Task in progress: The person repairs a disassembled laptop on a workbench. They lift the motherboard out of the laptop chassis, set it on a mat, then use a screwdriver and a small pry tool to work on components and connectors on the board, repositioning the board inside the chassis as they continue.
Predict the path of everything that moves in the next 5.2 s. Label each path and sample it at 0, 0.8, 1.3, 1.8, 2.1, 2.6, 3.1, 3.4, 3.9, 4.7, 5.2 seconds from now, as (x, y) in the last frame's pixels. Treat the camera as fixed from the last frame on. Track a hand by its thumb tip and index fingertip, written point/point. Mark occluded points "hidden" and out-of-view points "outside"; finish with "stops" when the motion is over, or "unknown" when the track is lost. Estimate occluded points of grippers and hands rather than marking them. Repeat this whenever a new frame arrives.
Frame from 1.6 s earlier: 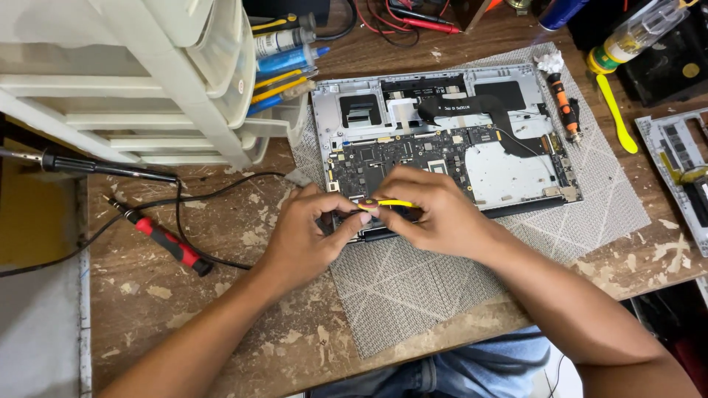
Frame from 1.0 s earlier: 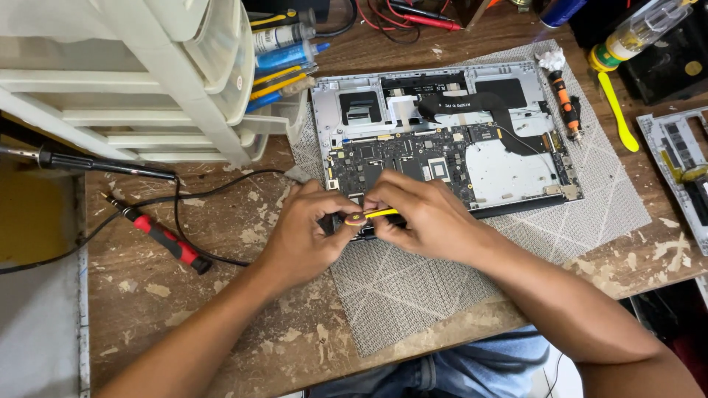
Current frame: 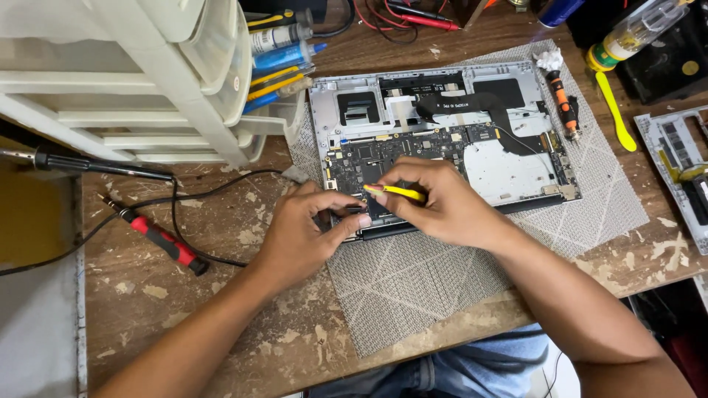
yellow toothbrush: (407, 193) (398, 202) (399, 205) (393, 208) (404, 198) (404, 195) (397, 205) (391, 208) (423, 175) (414, 180) (409, 180)
right hand: (380, 195)/(374, 198) (378, 208)/(369, 205) (382, 209)/(371, 206) (379, 214)/(369, 208) (391, 203)/(380, 202) (382, 198)/(376, 196) (374, 210)/(366, 206) (373, 213)/(365, 208) (396, 175)/(392, 176) (380, 186)/(390, 186) (378, 190)/(386, 184)

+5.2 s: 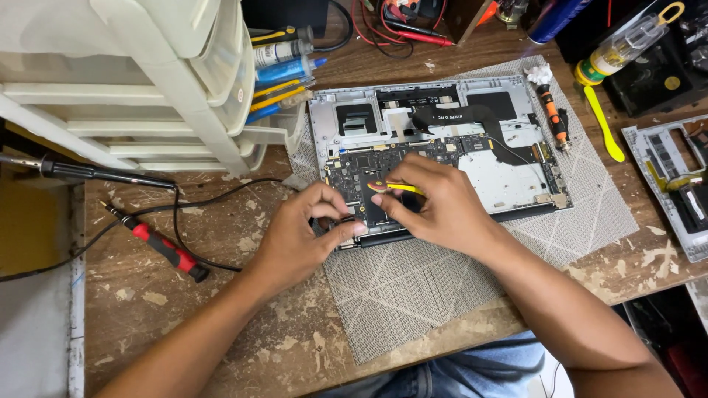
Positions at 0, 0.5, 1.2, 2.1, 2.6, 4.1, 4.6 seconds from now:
yellow toothbrush: (407, 188) (376, 205) (373, 197) (375, 201) (378, 200) (381, 198) (395, 200)
left hand: (357, 229)/(348, 212) (354, 227)/(346, 219) (351, 224)/(328, 212) (352, 223)/(339, 219) stops
right hand: (377, 198)/(385, 192) (387, 210)/(376, 205) (383, 208)/(377, 206) (382, 203)/(372, 200) (390, 201)/(374, 200) (392, 199)/(376, 197) (384, 203)/(379, 200)

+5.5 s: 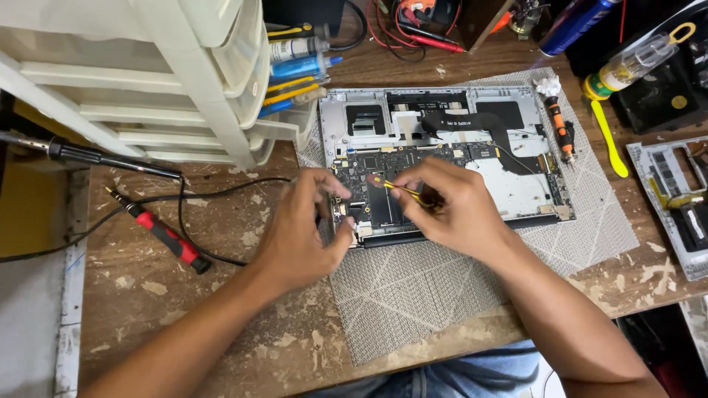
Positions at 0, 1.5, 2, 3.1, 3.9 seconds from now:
yellow toothbrush: (410, 192) (308, 268) stops
left hand: (342, 224)/(339, 190) (330, 187)/(325, 177) (321, 190)/(310, 177) (334, 220)/(348, 209) (345, 217)/(348, 205)
right hand: (396, 194)/(393, 187) (374, 222)/(368, 213) (370, 222)/(358, 208) (374, 219)/(356, 211) (379, 219)/(366, 220)

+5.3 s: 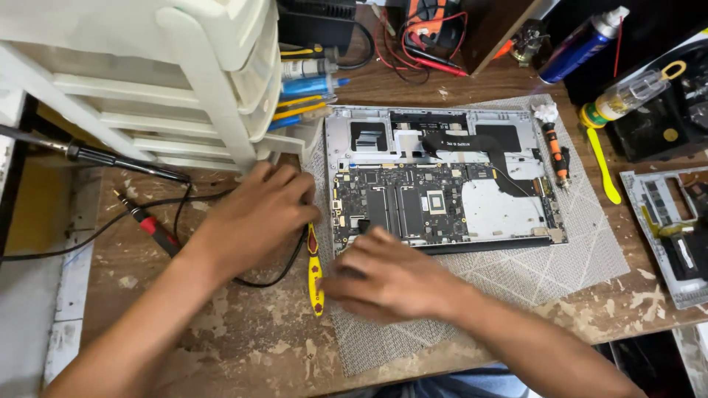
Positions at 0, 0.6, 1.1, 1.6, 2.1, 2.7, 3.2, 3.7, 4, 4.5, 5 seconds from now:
yellow toothbrush: (314, 269) (352, 272) (390, 215) (415, 187) (387, 210) (392, 187) (386, 195) (388, 194) (381, 202) (398, 196) (404, 189)
left hand: (282, 228)/(307, 222) (308, 241)/(323, 237) (352, 226)/(362, 212) (360, 253)/(351, 244) (343, 247)/(335, 245) (338, 247)/(338, 239) (343, 246)/(347, 203) (336, 249)/(350, 203) (326, 224)/(345, 200) (335, 223)/(342, 202) (342, 231)/(340, 201)
right hand: (337, 300)/(325, 292) (348, 288)/(344, 248) (402, 233)/(386, 218) (415, 196)/(409, 196) (390, 222)/(391, 224) (399, 200)/(398, 201) (396, 209)/(391, 210) (394, 211)/(395, 207) (385, 215)/(383, 215) (388, 213)/(391, 205) (391, 221)/(395, 198)

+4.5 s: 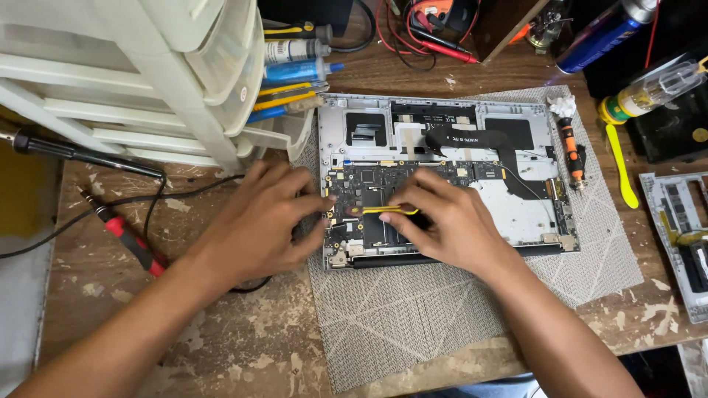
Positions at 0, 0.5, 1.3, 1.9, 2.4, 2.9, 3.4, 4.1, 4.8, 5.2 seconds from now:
yellow toothbrush: (396, 209) (404, 200) (408, 215) (388, 222) (389, 207) (392, 209) (395, 208) stops
left hand: (326, 228)/(335, 204) (334, 237)/(333, 203) (337, 219)/(334, 215) (363, 285)/(350, 194) (358, 293)/(353, 186) stops
right hand: (385, 219)/(389, 210) (388, 229)/(394, 203) (393, 221)/(410, 218) (374, 227)/(397, 229) (379, 207)/(397, 214) (374, 208)/(392, 214) (376, 206)/(396, 213) (371, 209)/(391, 216) (380, 206)/(404, 214) (377, 212)/(400, 219)

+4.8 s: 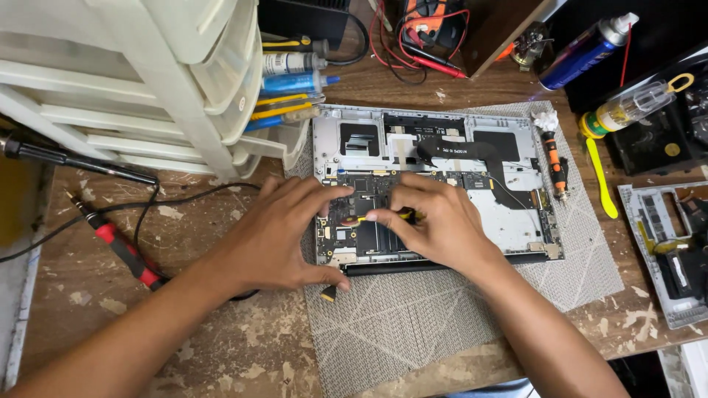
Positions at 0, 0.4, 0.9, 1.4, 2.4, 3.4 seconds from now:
yellow toothbrush: (389, 216) (390, 220) (390, 215) (387, 276) (381, 284) (366, 285)
left hand: (351, 301)/(347, 191) (351, 298)/(348, 190) (351, 299)/(346, 192) (346, 295)/(348, 209) (342, 297)/(359, 210) (343, 297)/(348, 203)
right hand: (374, 215)/(397, 223) (371, 220)/(394, 227) (383, 215)/(395, 224) (374, 259)/(375, 258) (369, 257)/(371, 264) (341, 264)/(348, 271)

